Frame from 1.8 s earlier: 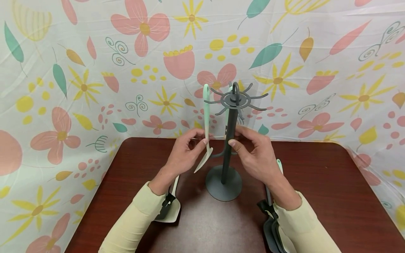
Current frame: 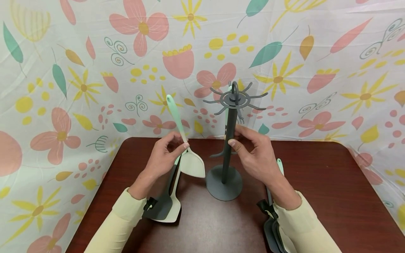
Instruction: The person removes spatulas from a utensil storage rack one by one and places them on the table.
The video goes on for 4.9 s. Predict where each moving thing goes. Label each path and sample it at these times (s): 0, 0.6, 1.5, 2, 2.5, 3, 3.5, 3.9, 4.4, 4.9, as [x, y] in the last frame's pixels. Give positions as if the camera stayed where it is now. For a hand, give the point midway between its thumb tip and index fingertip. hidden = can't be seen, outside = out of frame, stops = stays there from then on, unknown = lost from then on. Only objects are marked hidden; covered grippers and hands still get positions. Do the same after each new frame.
cream spatula with mint handle: [185, 140] [174, 141] [168, 150] [165, 159] [164, 167] [163, 173] [163, 175] [163, 177] [162, 183] [162, 184]
left hand: [194, 144] [184, 145] [176, 151] [175, 156] [175, 162] [174, 166] [173, 168] [173, 171] [172, 176] [172, 178]

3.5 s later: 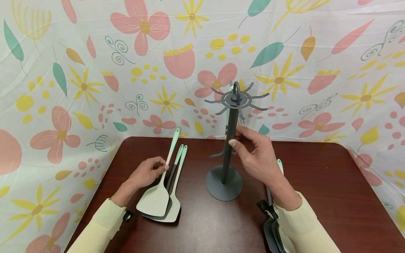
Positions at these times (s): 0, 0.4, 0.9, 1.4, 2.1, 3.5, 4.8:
cream spatula with mint handle: [163, 175] [164, 176] [162, 182] [162, 183] [163, 184] [161, 197] [161, 197]
left hand: [173, 168] [173, 171] [172, 176] [172, 177] [172, 178] [170, 175] [190, 180]

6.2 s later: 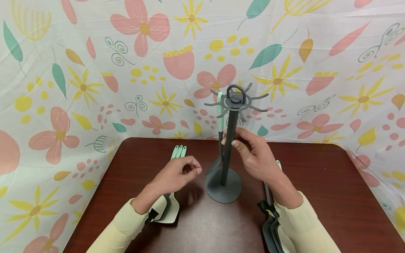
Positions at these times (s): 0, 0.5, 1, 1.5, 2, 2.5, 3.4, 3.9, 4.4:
left hand: [207, 172] [214, 161] [220, 155] [224, 150] [227, 147] [228, 147] [227, 149] [225, 148] [223, 147]

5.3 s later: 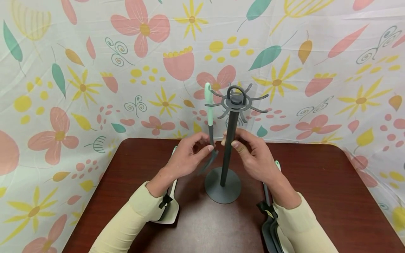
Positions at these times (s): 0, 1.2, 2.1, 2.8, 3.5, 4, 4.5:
dark gray spatula with mint handle: [211, 133] [190, 135] [177, 139] [168, 147] [164, 156] [162, 164] [162, 169]
left hand: [220, 146] [199, 146] [185, 149] [174, 155] [169, 162] [168, 166] [168, 171]

